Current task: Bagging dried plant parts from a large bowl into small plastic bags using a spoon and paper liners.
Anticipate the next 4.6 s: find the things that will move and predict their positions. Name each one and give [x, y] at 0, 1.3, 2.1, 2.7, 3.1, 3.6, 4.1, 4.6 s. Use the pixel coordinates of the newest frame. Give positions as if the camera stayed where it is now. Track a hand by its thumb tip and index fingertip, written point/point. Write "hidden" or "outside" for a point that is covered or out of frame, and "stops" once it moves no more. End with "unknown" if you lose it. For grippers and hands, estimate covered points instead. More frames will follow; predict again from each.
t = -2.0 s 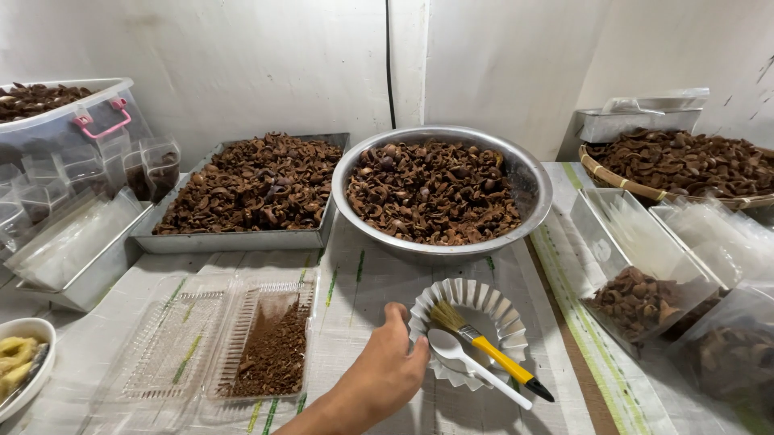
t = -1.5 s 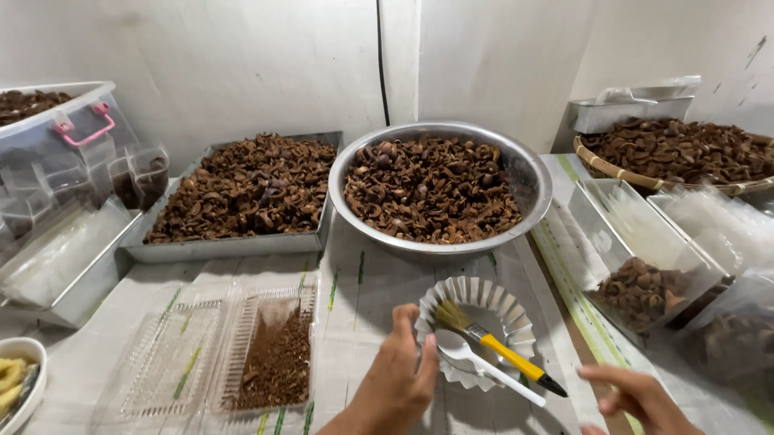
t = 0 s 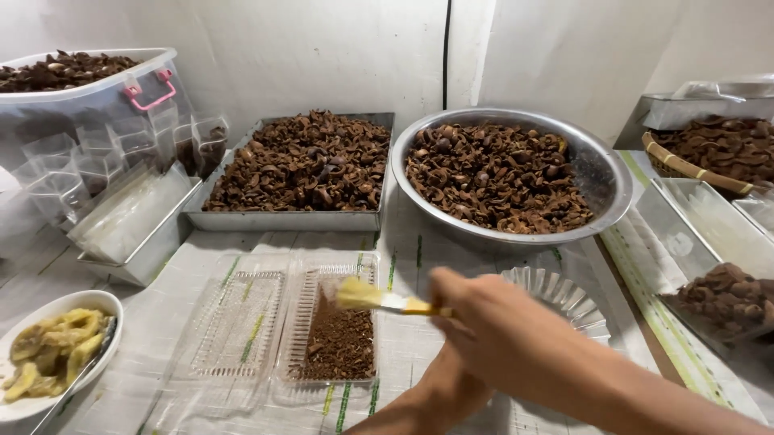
yellow-handled paintbrush: [409, 306] [316, 317] stops
white plastic spoon: [551, 356] [551, 356] [564, 350] [578, 330] [572, 186] [583, 184] hidden hidden
left hand: [500, 324]/[493, 309] [488, 317]/[480, 320] [506, 299]/[504, 308] [505, 304]/[517, 300] [492, 293]/[499, 305] [499, 291]/[468, 263] [495, 294]/[477, 250] [493, 296]/[475, 254]
right hand: [438, 324]/[444, 335] [451, 276]/[449, 267] [563, 345]/[588, 357] [590, 337]/[593, 347] [600, 200]/[589, 209] [580, 190]/[593, 193] [563, 200]/[557, 210] [566, 201]/[549, 209]

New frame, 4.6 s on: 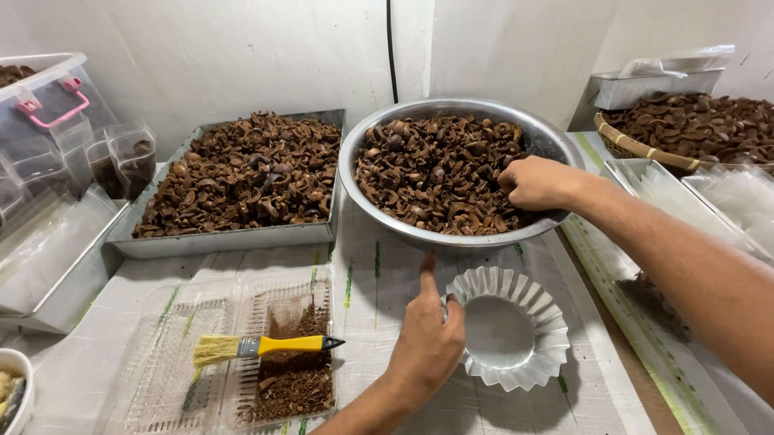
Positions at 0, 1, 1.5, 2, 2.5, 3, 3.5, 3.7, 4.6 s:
white plastic spoon: hidden [484, 199] [478, 201] [471, 203] [465, 205] [458, 204] [501, 217] [521, 252] [531, 195]
left hand: [456, 302]/[435, 257] [443, 300]/[426, 264] [446, 300]/[420, 262] [447, 304]/[428, 269] [445, 305]/[424, 268] [444, 307]/[437, 273] [442, 304]/[457, 315] [444, 305]/[464, 294] [441, 313]/[427, 269]
right hand: [523, 192]/[508, 201] [485, 201]/[486, 206] [472, 200]/[473, 212] [468, 209]/[450, 210] [454, 206]/[465, 215] [457, 195]/[446, 196] [504, 207]/[486, 189] [527, 245]/[510, 263] [543, 192]/[537, 201]

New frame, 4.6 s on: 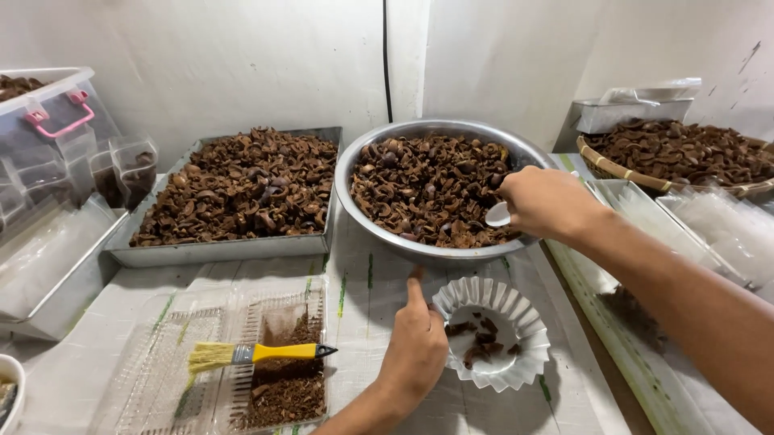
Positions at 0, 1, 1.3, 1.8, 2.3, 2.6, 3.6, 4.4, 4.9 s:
white plastic spoon: [514, 210] [467, 236] [462, 235] [453, 224] [474, 220] [505, 246] [503, 211] [466, 228] [458, 234]
left hand: [430, 321]/[417, 279] [432, 312]/[424, 272] [432, 317]/[449, 307] [430, 313]/[448, 317] [432, 311]/[448, 316] [431, 314]/[452, 289] [428, 315]/[447, 315] [431, 316]/[447, 316] [430, 318]/[441, 321]
right hand: [525, 208]/[520, 217] [462, 235]/[436, 229] [455, 231]/[463, 226] [450, 217]/[452, 231] [469, 217]/[456, 228] [507, 237]/[478, 243] [519, 204]/[521, 209] [463, 228]/[466, 239] [457, 230]/[434, 237]

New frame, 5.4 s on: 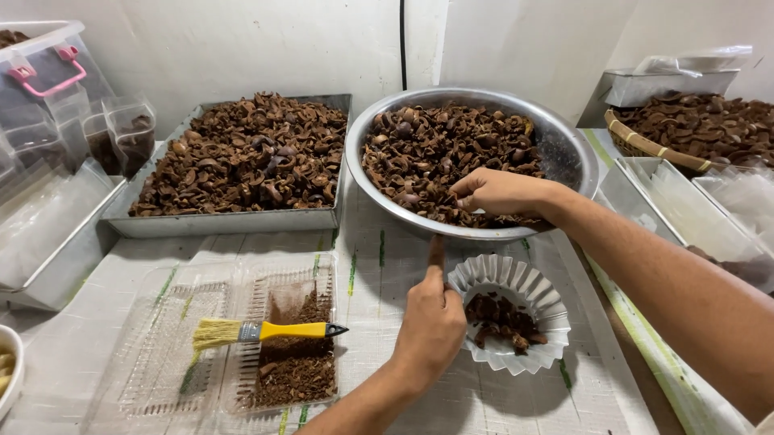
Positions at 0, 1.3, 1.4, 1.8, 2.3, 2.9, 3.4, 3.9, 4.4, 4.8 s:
white plastic spoon: [473, 211] [527, 212] [538, 229] [546, 270] [530, 183] [476, 199] [467, 198] [465, 199] [470, 187] [523, 214]
right hand: [457, 206]/[464, 218] [521, 211]/[505, 219] [533, 223]/[524, 246] [553, 252]/[549, 279] [536, 178]/[539, 182] [477, 200]/[471, 206] [456, 199]/[462, 209] [437, 196]/[461, 212] [457, 183]/[471, 199] [522, 208]/[529, 231]

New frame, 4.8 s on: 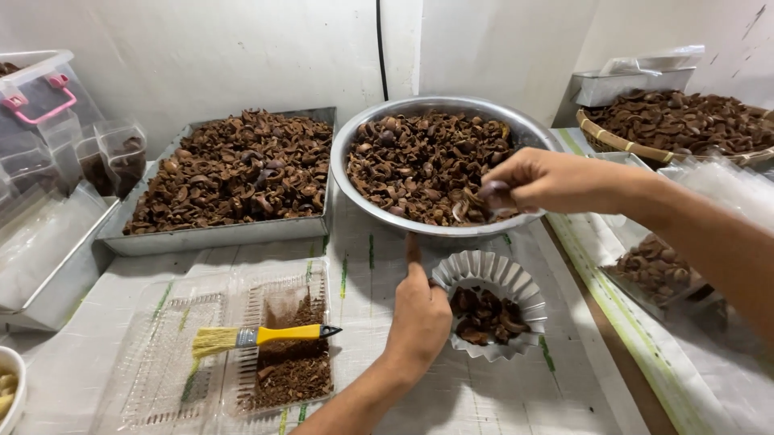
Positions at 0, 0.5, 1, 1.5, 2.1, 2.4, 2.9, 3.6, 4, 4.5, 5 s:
white plastic spoon: [497, 210] [524, 244] [522, 191] [465, 207] [461, 212] [453, 206] [450, 205] [501, 202] [519, 232] [513, 180] [455, 195]
right hand: [495, 205]/[503, 225] [542, 248]/[529, 267] [524, 193]/[530, 199] [472, 210]/[472, 212] [448, 209]/[463, 204] [434, 201]/[457, 201] [430, 199]/[449, 202] [478, 196]/[509, 203] [504, 232]/[523, 242] [529, 175]/[521, 185] [455, 195]/[436, 192]

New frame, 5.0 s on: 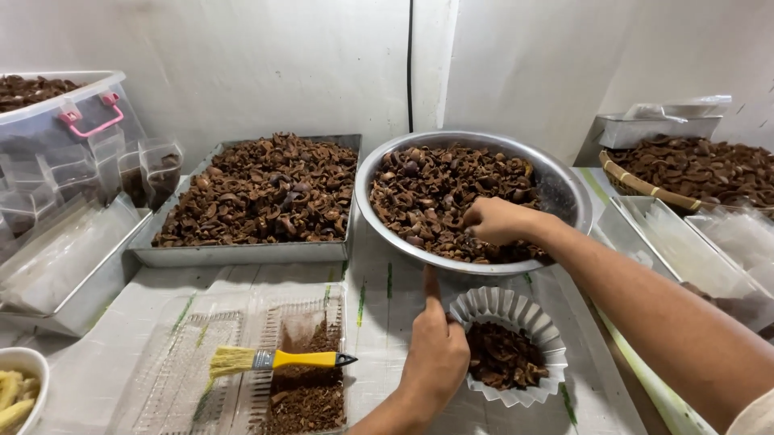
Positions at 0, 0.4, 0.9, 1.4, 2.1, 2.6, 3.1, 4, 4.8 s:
white plastic spoon: [479, 230] [474, 231] [473, 235] [510, 225] [540, 290] [519, 227] [496, 229] [462, 231] [504, 220]
left hand: [450, 328]/[464, 318] [450, 328]/[457, 331] [452, 328]/[463, 329] [449, 329]/[456, 332] [452, 330]/[460, 335] [448, 331]/[456, 332] [450, 331]/[461, 325] [451, 327]/[459, 324] [447, 326]/[454, 327]
right hand: [480, 230]/[459, 225] [465, 235]/[459, 250] [465, 229]/[454, 246] [492, 220]/[509, 238] [546, 282]/[534, 300] [535, 225]/[534, 236] [478, 225]/[466, 231] [446, 225]/[447, 238] [503, 217]/[519, 228]

